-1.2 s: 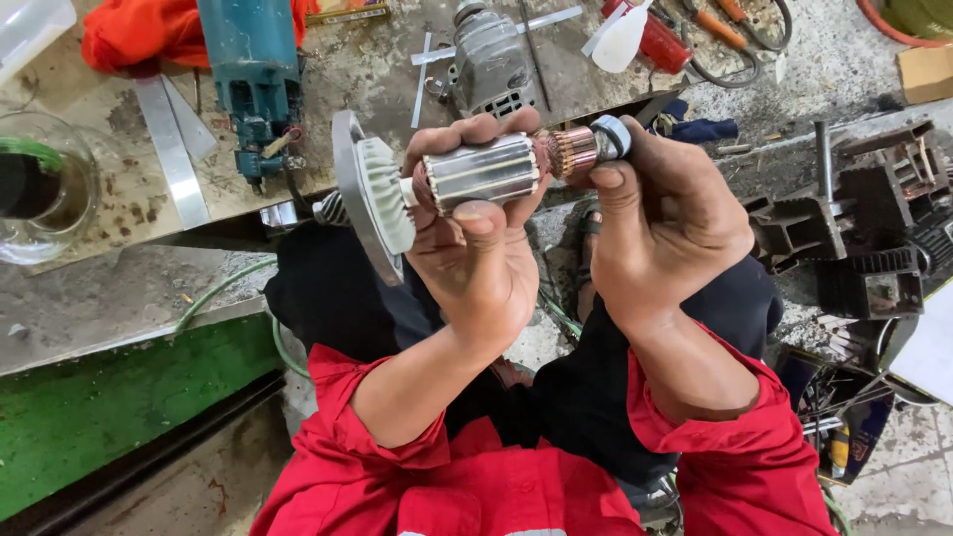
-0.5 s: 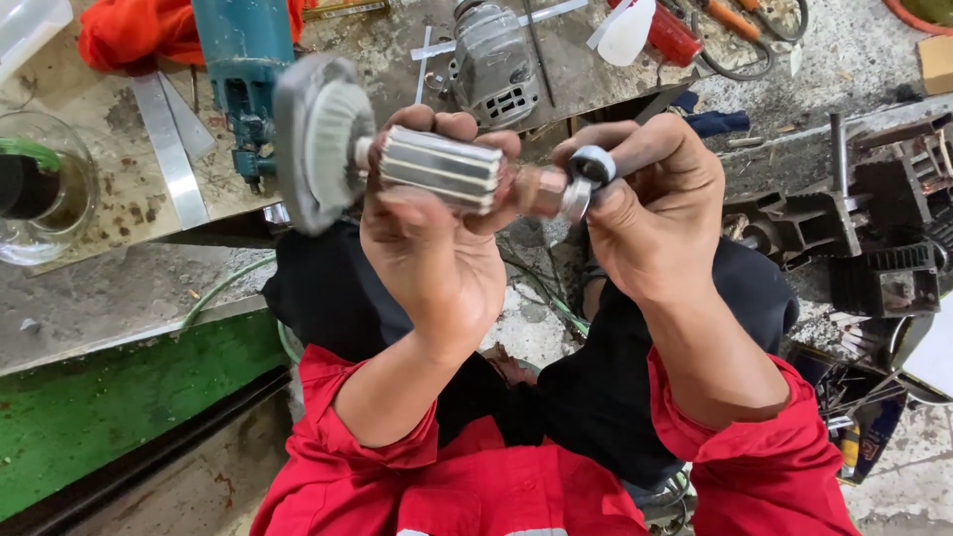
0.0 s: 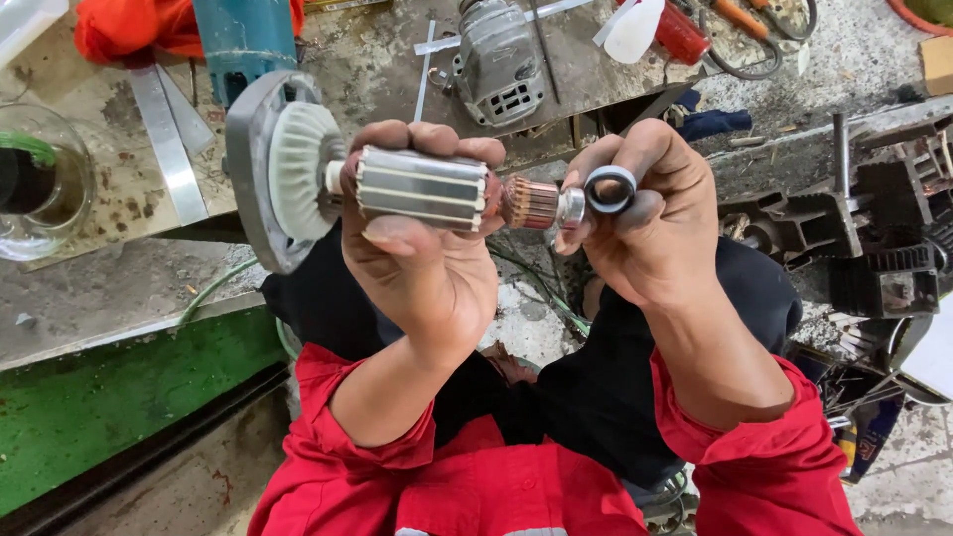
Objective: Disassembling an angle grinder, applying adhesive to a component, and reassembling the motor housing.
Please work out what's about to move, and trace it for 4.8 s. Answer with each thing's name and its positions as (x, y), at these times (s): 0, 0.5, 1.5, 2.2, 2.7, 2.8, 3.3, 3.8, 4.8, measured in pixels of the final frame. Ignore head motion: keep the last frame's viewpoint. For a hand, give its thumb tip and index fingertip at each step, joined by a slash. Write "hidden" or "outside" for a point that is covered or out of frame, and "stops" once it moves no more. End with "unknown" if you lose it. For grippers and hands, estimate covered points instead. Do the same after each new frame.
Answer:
grinder armature with white fan and metal plate: (408, 188) (424, 218) (441, 262) (457, 263) (451, 235) (447, 223) (470, 228) (473, 260) (431, 154)
small rubber bearing cap ring: (609, 189) (613, 192) (607, 199) (604, 200) (594, 198) (594, 202) (584, 170) (574, 169) (563, 185)
left hand: (394, 238)/(396, 139) (424, 275)/(406, 173) (458, 320)/(411, 224) (458, 296)/(440, 226) (450, 260)/(436, 193) (447, 258)/(434, 176) (481, 265)/(454, 193) (493, 287)/(451, 236) (429, 192)/(422, 115)
right hand: (643, 210)/(614, 183) (645, 196)/(604, 188) (612, 233)/(607, 173) (604, 240)/(612, 172) (592, 240)/(598, 171) (590, 240)/(596, 171) (576, 202)/(592, 141) (570, 197)/(584, 139) (569, 227)/(584, 163)

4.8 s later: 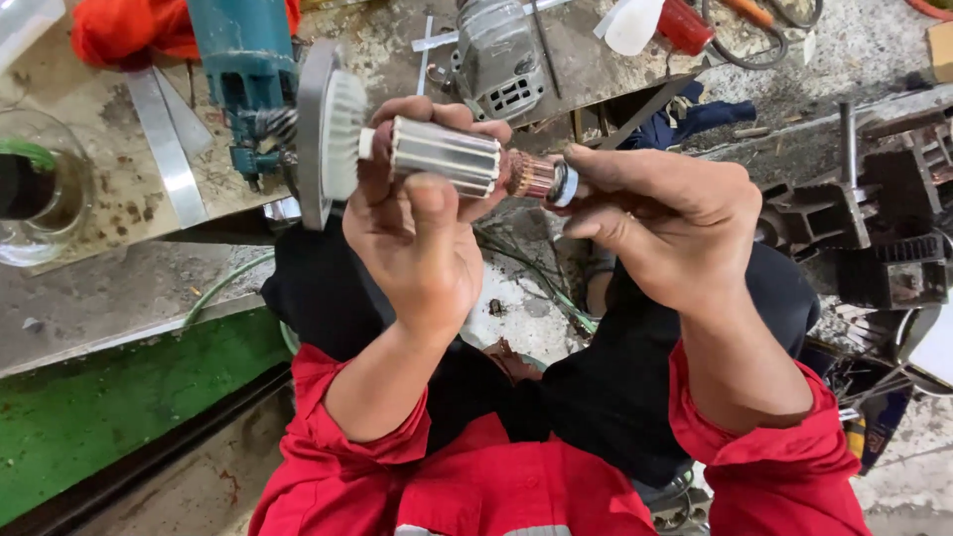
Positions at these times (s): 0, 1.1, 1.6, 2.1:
grinder armature with white fan and metal plate: (432, 156) (575, 258) (713, 273) (839, 455)
small rubber bearing cap ring: (566, 185) hidden (560, 303) (610, 455)
left hand: (430, 195)/(423, 117) (571, 285)/(582, 232) unknown
right hand: (572, 227)/(587, 162) (593, 315)/(575, 174) (821, 343)/(817, 157) outside

